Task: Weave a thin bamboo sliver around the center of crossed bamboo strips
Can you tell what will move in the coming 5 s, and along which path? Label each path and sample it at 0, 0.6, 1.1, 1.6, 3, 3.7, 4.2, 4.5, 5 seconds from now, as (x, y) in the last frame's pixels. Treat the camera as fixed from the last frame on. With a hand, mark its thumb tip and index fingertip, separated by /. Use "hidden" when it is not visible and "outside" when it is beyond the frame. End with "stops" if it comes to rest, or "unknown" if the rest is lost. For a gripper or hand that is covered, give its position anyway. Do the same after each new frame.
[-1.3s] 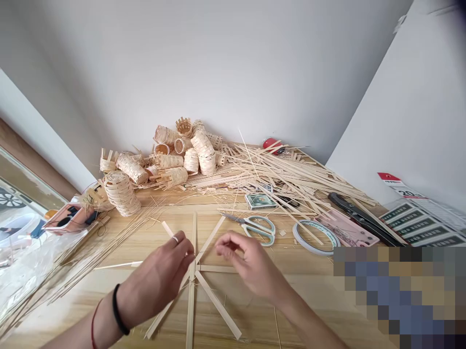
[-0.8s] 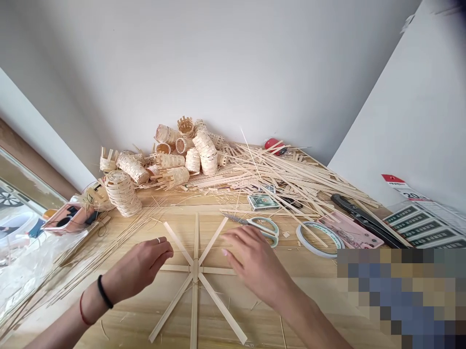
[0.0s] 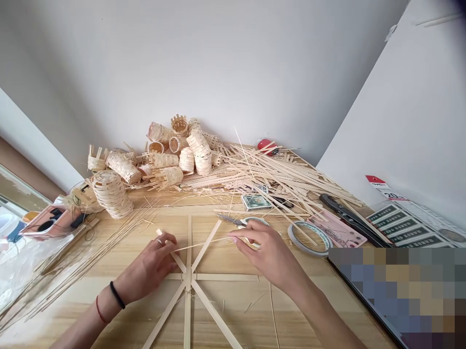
star of crossed bamboo strips: (189, 278) (181, 278) (172, 282) (168, 281) (171, 278) (174, 276) (171, 286) (167, 293) (166, 293)
thin bamboo sliver: (228, 237) (236, 226) (230, 241) (226, 245) (212, 255) (208, 263) (205, 271) stops
left hand: (172, 259)/(180, 256) (171, 260)/(176, 257) (178, 270)/(179, 264) (174, 261)/(175, 270) (174, 257)/(179, 263) (169, 252)/(173, 247) (168, 252)/(183, 244) (173, 249)/(179, 253) (172, 251)/(177, 259)
right hand: (235, 235)/(226, 236) (242, 228)/(240, 229) (235, 242)/(234, 250) (231, 247)/(229, 254) (211, 252)/(214, 267) (206, 261)/(202, 271) (201, 268)/(200, 280) (200, 269)/(199, 283) (203, 271)/(203, 285)

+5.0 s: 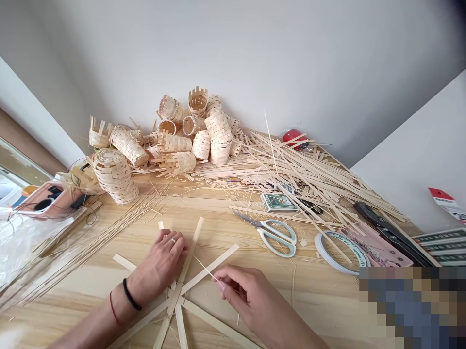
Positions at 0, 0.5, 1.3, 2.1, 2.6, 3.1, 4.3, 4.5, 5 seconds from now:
star of crossed bamboo strips: (175, 298) (176, 301) (173, 308) (175, 305) (193, 287) (198, 287) stops
thin bamboo sliver: (218, 281) (227, 277) (228, 263) (230, 263) (236, 256) (230, 270) (224, 277) (224, 278) (225, 275)
left hand: (182, 247)/(187, 257) (181, 248)/(191, 245) (191, 297)/(199, 261) (161, 295)/(192, 264) (185, 277)/(197, 257) (188, 278)/(190, 281) (190, 292)/(203, 273) (192, 292)/(202, 280) (193, 292)/(200, 283)
right hand: (219, 280)/(218, 295) (224, 277)/(235, 293) (229, 263)/(236, 280) (230, 263)/(236, 278) (239, 257)/(236, 265) (233, 269)/(231, 280) (213, 296)/(214, 282) (213, 295)/(215, 281) (222, 273)/(220, 282)

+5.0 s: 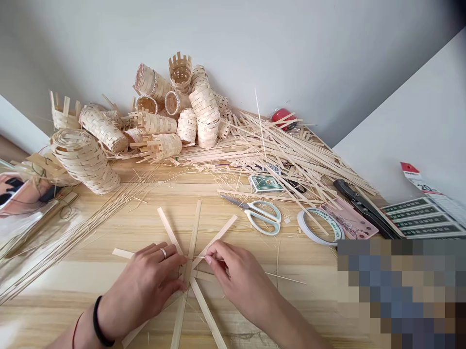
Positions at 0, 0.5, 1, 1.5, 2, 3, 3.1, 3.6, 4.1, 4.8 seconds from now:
star of crossed bamboo strips: (187, 271) (189, 269) (192, 259) (182, 266) (180, 273) (180, 249) (179, 249) (182, 253) (184, 256) (183, 242)
thin bamboo sliver: (211, 257) (208, 261) (208, 252) (212, 256) (209, 264) (207, 255) (206, 254) (206, 257) (202, 262) (205, 251)
left hand: (180, 277)/(187, 267) (180, 274)/(188, 264) (178, 264)/(192, 251) (168, 260)/(178, 264) (166, 266)/(175, 268) (175, 256)/(174, 256) (178, 259)/(172, 261) (184, 271)/(174, 267) (186, 279)/(184, 271) (168, 262)/(180, 266)
right hand: (208, 256)/(206, 264) (208, 261)/(207, 273) (210, 251)/(208, 259) (219, 257)/(217, 261) (215, 277)/(221, 278) (208, 259)/(206, 262) (209, 258)/(206, 261) (213, 262)/(204, 262) (211, 261)/(200, 268) (211, 248)/(208, 252)

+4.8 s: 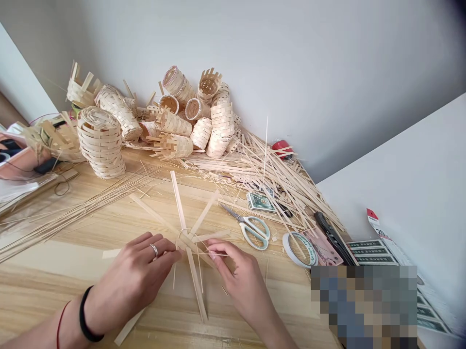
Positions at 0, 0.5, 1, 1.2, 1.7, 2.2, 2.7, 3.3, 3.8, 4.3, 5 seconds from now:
star of crossed bamboo strips: (186, 240) (186, 245) (187, 248) (182, 252) (191, 244) (190, 246) (190, 245) (186, 249) (185, 249) (188, 256) (182, 258)
thin bamboo sliver: (206, 252) (206, 248) (202, 254) (199, 254) (204, 246) (201, 248) (200, 248) (196, 251) (199, 249) (200, 262) (195, 266)
left hand: (171, 256)/(182, 262) (170, 257)/(181, 269) (171, 261)/(185, 272) (170, 259)/(182, 267) (173, 262)/(189, 271) (172, 266)/(180, 280) (174, 266)/(177, 278) (175, 265)/(173, 281) (178, 269)/(192, 273) (180, 277)/(194, 282) (182, 281)/(189, 296)
right hand: (211, 251)/(206, 254) (214, 253)/(208, 256) (215, 261)/(210, 258) (206, 264)/(206, 261) (215, 248)/(214, 270) (214, 247)/(213, 269) (216, 247)/(210, 266) (212, 248)/(204, 269) (208, 252)/(196, 272) (196, 285)/(195, 291) (192, 282)/(190, 280)

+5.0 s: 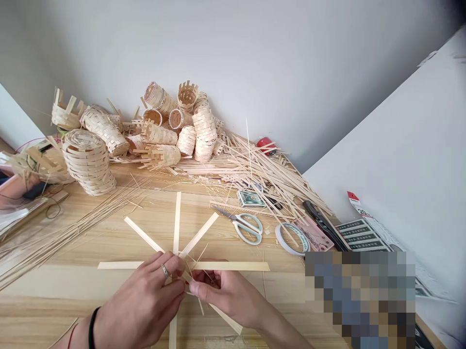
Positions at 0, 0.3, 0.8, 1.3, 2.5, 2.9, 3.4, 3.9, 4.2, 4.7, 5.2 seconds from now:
star of crossed bamboo strips: (177, 264) (179, 264) (178, 263) (178, 267) (174, 276) (171, 276) (169, 275) (169, 272) (168, 272) (176, 269) (172, 272)
left hand: (179, 286)/(187, 301) (180, 287)/(187, 302) (179, 283)/(187, 296) (181, 282)/(187, 296) (183, 281)/(192, 286) (183, 275)/(187, 283) (183, 276)/(187, 284) (177, 268)/(182, 281) (171, 262)/(180, 272) (172, 287)/(195, 266) (175, 276)/(192, 264)
right hand: (188, 286)/(188, 285) (191, 276)/(183, 275) (196, 264)/(203, 280) (190, 278)/(199, 283) (191, 284)/(200, 296) (186, 287)/(189, 301) (184, 287)/(186, 300) (186, 282)/(200, 299) (187, 280)/(199, 297) (197, 275)/(199, 289) (199, 268)/(197, 280)

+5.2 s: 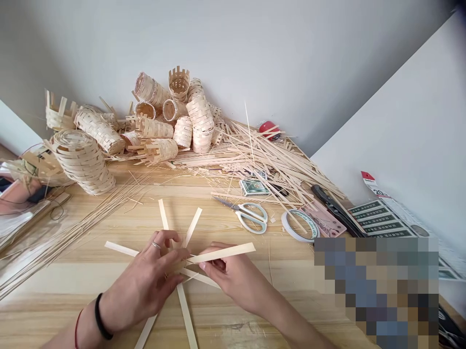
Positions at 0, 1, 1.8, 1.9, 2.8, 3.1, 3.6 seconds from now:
star of crossed bamboo strips: (173, 266) (172, 259) (170, 269) (170, 269) (170, 269) (178, 253) (180, 253)
thin bamboo sliver: (189, 259) (194, 251) (190, 263) (190, 264) (183, 277) (180, 273) (177, 267)
left hand: (177, 269)/(193, 257) (176, 257)/(182, 245) (179, 266)/(191, 262) (180, 265)/(192, 267) (182, 272)/(192, 280) (178, 267)/(191, 277) (176, 262)/(181, 277)
right hand: (201, 260)/(200, 273) (203, 253)/(198, 258) (198, 262)/(195, 270) (197, 265)/(194, 271) (194, 270)/(194, 278) (198, 264)/(196, 271) (200, 265)/(197, 271)

